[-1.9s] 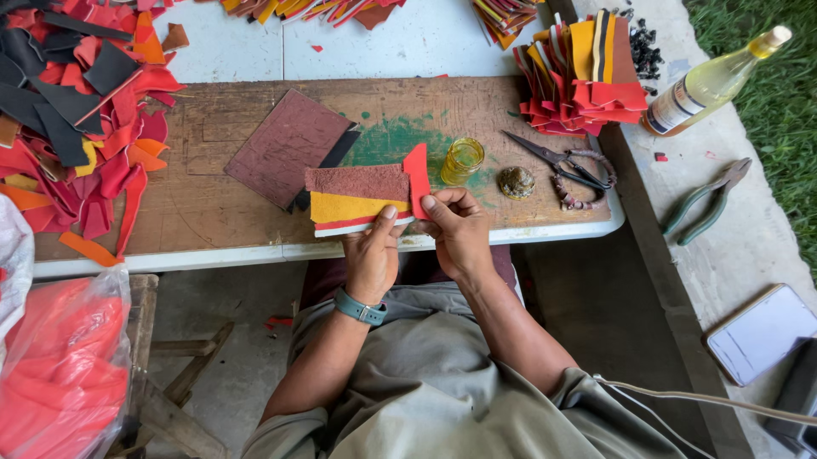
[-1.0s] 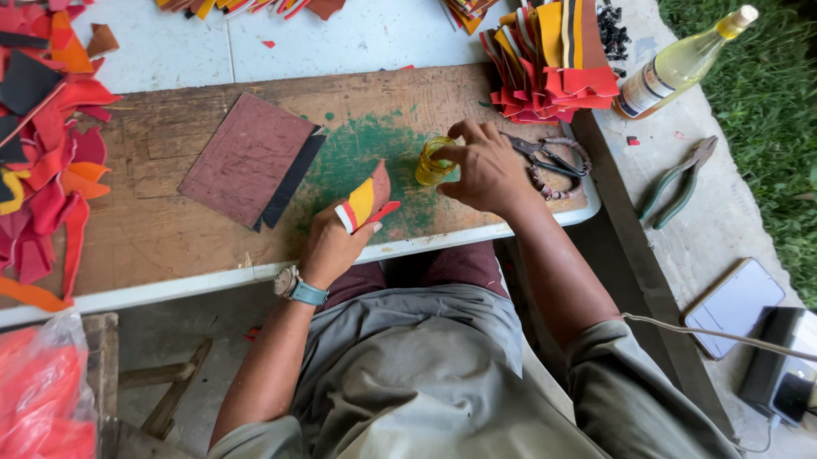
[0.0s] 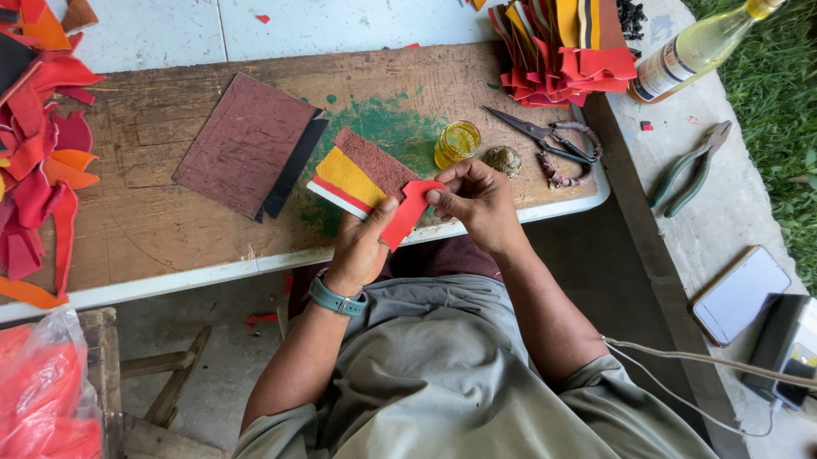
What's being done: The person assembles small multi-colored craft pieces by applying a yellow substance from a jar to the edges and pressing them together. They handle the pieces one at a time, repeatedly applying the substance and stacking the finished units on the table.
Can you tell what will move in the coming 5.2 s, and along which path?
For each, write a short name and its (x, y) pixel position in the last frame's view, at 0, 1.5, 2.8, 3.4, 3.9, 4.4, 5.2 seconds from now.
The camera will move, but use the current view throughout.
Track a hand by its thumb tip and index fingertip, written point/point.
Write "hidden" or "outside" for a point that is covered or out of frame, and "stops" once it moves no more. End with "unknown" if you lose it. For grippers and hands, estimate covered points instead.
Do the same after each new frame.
striped brown, yellow and white leather piece with red end strip: (373, 189) (364, 166) stops
small glass jar of yellow glue: (457, 145) (468, 156) (459, 170) (462, 180) (459, 180) (462, 183) (453, 178)
left hand: (386, 206)/(389, 186) (465, 188)/(455, 134) (464, 190)/(442, 148) (470, 196)/(451, 154) (462, 190)/(447, 151) (471, 199)/(449, 159) (468, 198)/(446, 156)
right hand: (431, 195)/(439, 185) (466, 210)/(490, 166) (450, 194)/(452, 177) (542, 103)/(539, 106) (460, 198)/(459, 189) (615, 55)/(619, 45) (454, 201)/(455, 197)

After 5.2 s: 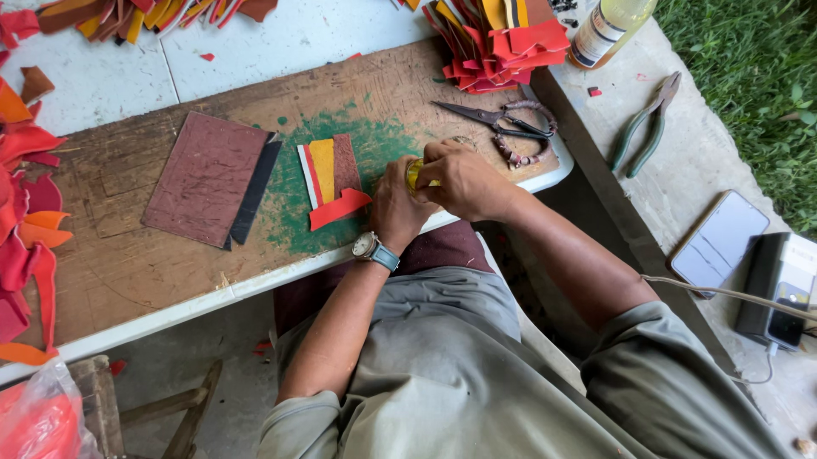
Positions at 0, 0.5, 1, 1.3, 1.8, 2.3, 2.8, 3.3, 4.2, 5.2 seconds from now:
small glass jar of yellow glue: (416, 177) (427, 185) (423, 184) (421, 183) (420, 184) (419, 182) (420, 181) (418, 183) (417, 181) (428, 193)
right hand: (425, 199)/(426, 195) (494, 85)/(488, 93) (453, 146)/(463, 129) (456, 159)/(463, 137) (457, 168)/(472, 138) (464, 171)/(496, 104) (427, 208)/(423, 201) (430, 199)/(430, 192) (426, 209)/(417, 197) (482, 162)/(484, 158)

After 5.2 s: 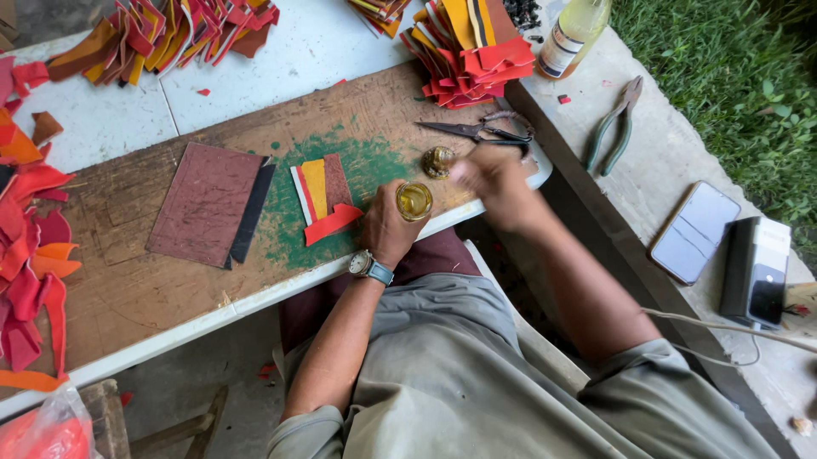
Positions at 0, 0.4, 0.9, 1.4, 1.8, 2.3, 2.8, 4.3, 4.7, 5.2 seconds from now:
small glass jar of yellow glue: (412, 201) (421, 196) (416, 202) (412, 198) (410, 200) (408, 197) (401, 194) (378, 119) stops
left hand: (432, 207)/(403, 179) (419, 199)/(408, 176) (429, 210)/(407, 177) (431, 217)/(416, 169) (425, 221)/(412, 172) (426, 217)/(407, 171) (423, 210)/(395, 166) (407, 134)/(350, 80) (246, 218)/(219, 208) (295, 214)/(254, 194)
right hand: (458, 167)/(460, 164) (415, 209)/(423, 204) (473, 171)/(465, 162) (432, 217)/(418, 208) (436, 208)/(424, 205) (458, 152)/(468, 115) (429, 166)/(437, 142) (469, 137)/(465, 131) (453, 160)/(447, 159) (437, 239)/(428, 221)

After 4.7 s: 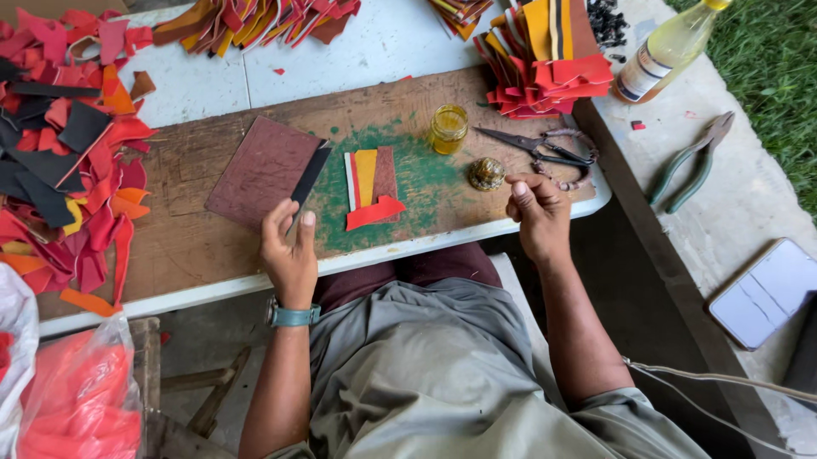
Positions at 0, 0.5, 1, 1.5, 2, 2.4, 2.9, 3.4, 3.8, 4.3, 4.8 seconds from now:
striped brown, yellow and white leather piece with red end strip: (373, 187) (373, 187) (375, 184) (381, 193) (364, 211) (380, 211) (385, 213) (356, 199) (363, 204) stops
left hand: (311, 213)/(290, 199) (354, 215)/(322, 191) (381, 202)/(352, 177) (387, 211)/(380, 202) (385, 227)/(375, 205) (388, 227)/(378, 214) (384, 221)/(378, 209) (366, 210)/(366, 197) (389, 213)/(374, 178) (395, 219)/(374, 181) (396, 217)/(376, 184)
right hand: (516, 188)/(510, 185) (484, 264)/(478, 244) (462, 241)/(464, 196) (421, 212)/(424, 198) (414, 210)/(416, 201) (458, 172)/(456, 138) (478, 152)/(443, 145) (490, 173)/(465, 144) (416, 179)/(421, 142) (415, 185)/(421, 150) (425, 187)/(426, 152)

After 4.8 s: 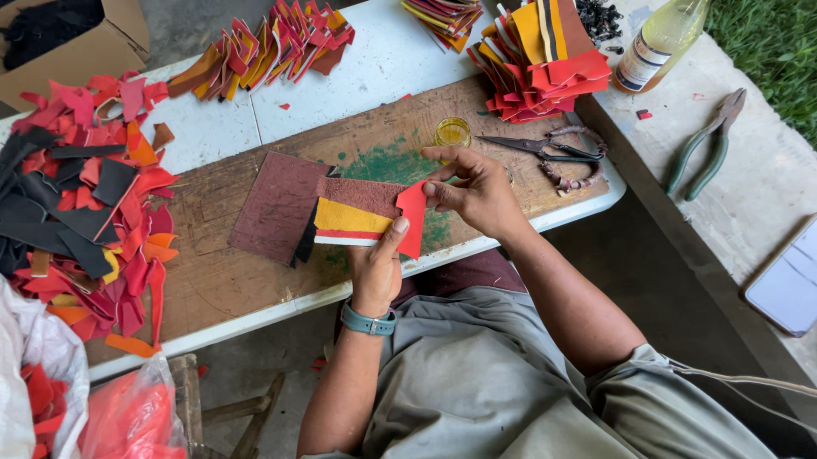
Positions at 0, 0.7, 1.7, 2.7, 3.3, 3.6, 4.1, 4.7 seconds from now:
striped brown, yellow and white leather piece with red end strip: (370, 214) (379, 217) (376, 219) (347, 231) (363, 220) (366, 223) stops
left hand: (402, 221)/(381, 191) (387, 224)/(396, 212) (380, 230)/(393, 215) (360, 237)/(359, 219) (367, 227)/(375, 214) (374, 234)/(379, 219) (368, 235)/(376, 220) (368, 239)/(378, 225)
right hand: (429, 189)/(426, 154) (441, 245)/(424, 195) (437, 248)/(417, 203) (485, 165)/(456, 156) (454, 260)/(418, 193) (445, 266)/(405, 188) (435, 267)/(403, 208) (432, 259)/(403, 199)

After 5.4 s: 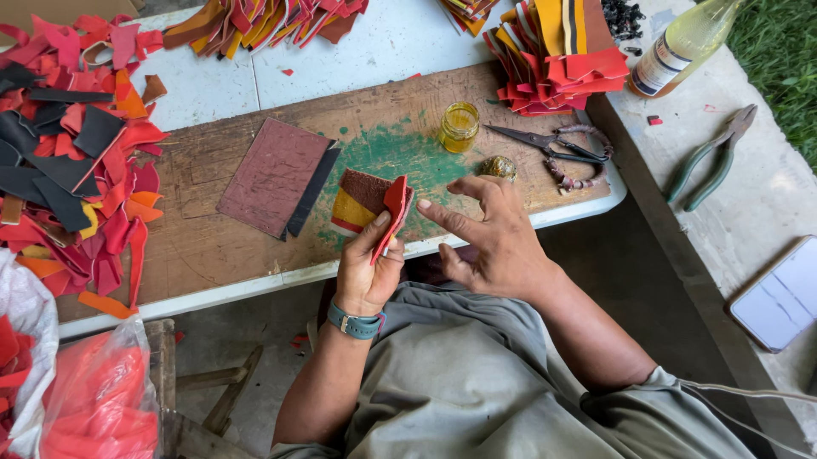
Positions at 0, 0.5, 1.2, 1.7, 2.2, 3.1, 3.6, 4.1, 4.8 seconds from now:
striped brown, yellow and white leather piece with red end strip: (371, 208) (360, 211) (357, 210) (368, 205) (367, 199) (357, 195) stops
left hand: (377, 215)/(386, 201) (373, 218)/(372, 200) (368, 215)/(368, 200) (382, 210)/(379, 190) stops
right hand: (440, 254)/(416, 210) (476, 176)/(465, 124) (507, 151)/(469, 128) (448, 273)/(407, 212) (432, 249)/(411, 199) (399, 258)/(438, 172) (424, 278)/(419, 225) (417, 278)/(409, 228) (411, 287)/(400, 224)

